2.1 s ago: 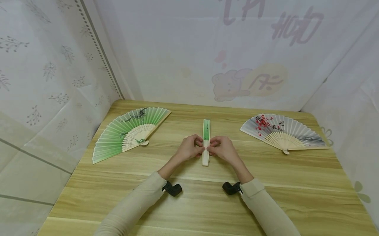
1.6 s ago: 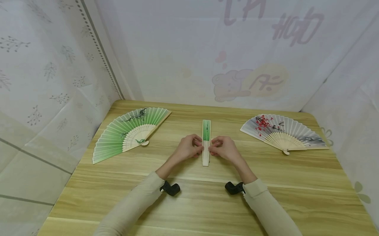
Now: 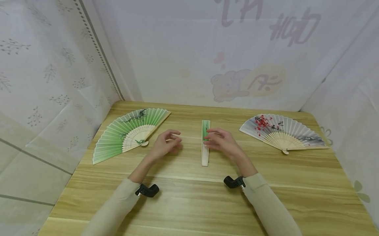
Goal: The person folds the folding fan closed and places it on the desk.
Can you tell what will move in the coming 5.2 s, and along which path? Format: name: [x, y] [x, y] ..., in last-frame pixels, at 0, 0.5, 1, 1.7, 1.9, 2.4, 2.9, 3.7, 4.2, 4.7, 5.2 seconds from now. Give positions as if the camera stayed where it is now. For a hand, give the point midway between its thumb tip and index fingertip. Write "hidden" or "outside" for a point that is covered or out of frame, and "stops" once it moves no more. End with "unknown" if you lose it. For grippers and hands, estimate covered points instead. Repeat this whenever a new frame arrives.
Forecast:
left hand: [175, 137] [164, 135] [156, 135] [143, 137] [137, 139] [121, 144] [107, 148] [89, 162] stops
right hand: [203, 133] [195, 130] [189, 129] [180, 131] [177, 131] [171, 132] [169, 134] [166, 136] [166, 137] [163, 138] [160, 140]

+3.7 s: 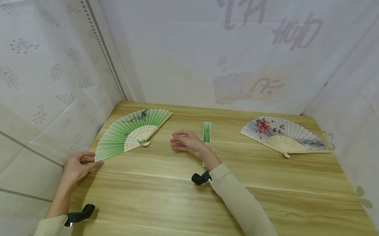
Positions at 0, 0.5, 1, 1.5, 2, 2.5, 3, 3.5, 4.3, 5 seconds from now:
right hand: [168, 137] [167, 137] [165, 139] [161, 140] [160, 140] [160, 138] [154, 135] [151, 134] [148, 133] [145, 133]

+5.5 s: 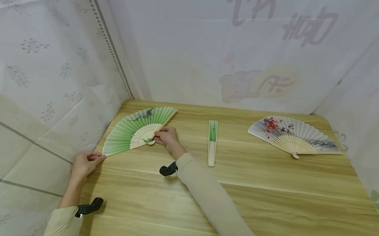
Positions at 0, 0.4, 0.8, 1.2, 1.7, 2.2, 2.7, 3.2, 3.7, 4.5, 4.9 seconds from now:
green folding fan with tassel: [140, 128] [140, 126] [149, 118] [165, 111] [190, 107] [209, 108] [215, 109] [217, 112] [219, 112] [217, 114] [215, 114]
left hand: [96, 157] [97, 156] [105, 145] [117, 132] [139, 118] [158, 112] [164, 111] [166, 113] stops
right hand: [150, 132] [153, 131] [162, 126] [177, 123] [201, 120] [219, 125] [226, 128] [227, 131] [228, 131] [225, 131] [223, 130]

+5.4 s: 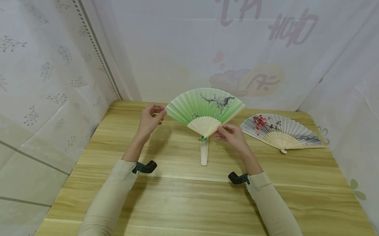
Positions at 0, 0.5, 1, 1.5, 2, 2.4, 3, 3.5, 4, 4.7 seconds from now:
green folding fan with tassel: [205, 115] [198, 123] [198, 121] [199, 122] [199, 123] [199, 124] stops
left hand: [160, 111] [163, 106] [163, 104] [166, 104] [171, 101] [175, 102] [179, 103] [183, 102] [186, 102] [187, 100]
right hand: [213, 129] [210, 128] [211, 125] [210, 125] [207, 124] [206, 125] [207, 126] [205, 125] [203, 124] [201, 125]

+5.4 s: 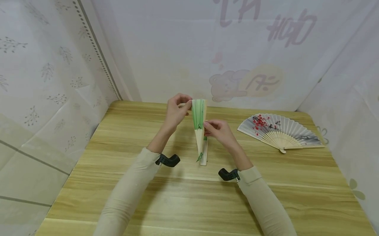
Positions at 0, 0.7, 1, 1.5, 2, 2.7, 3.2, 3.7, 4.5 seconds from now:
left hand: [187, 101] [191, 103] [191, 106] [188, 105] [187, 105] [191, 108] [192, 110] [192, 109] [192, 126]

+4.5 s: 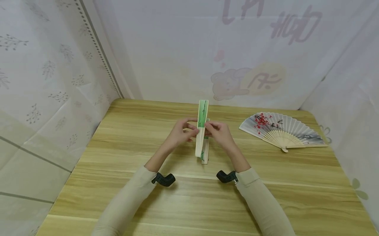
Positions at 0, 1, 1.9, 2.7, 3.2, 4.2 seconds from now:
green folding fan with tassel: [201, 128] [191, 136] [185, 139] [184, 141] stops
left hand: [194, 125] [183, 136] [178, 140] [176, 142] stops
right hand: [199, 125] [188, 138] [182, 141] [181, 141] [180, 142] [186, 139]

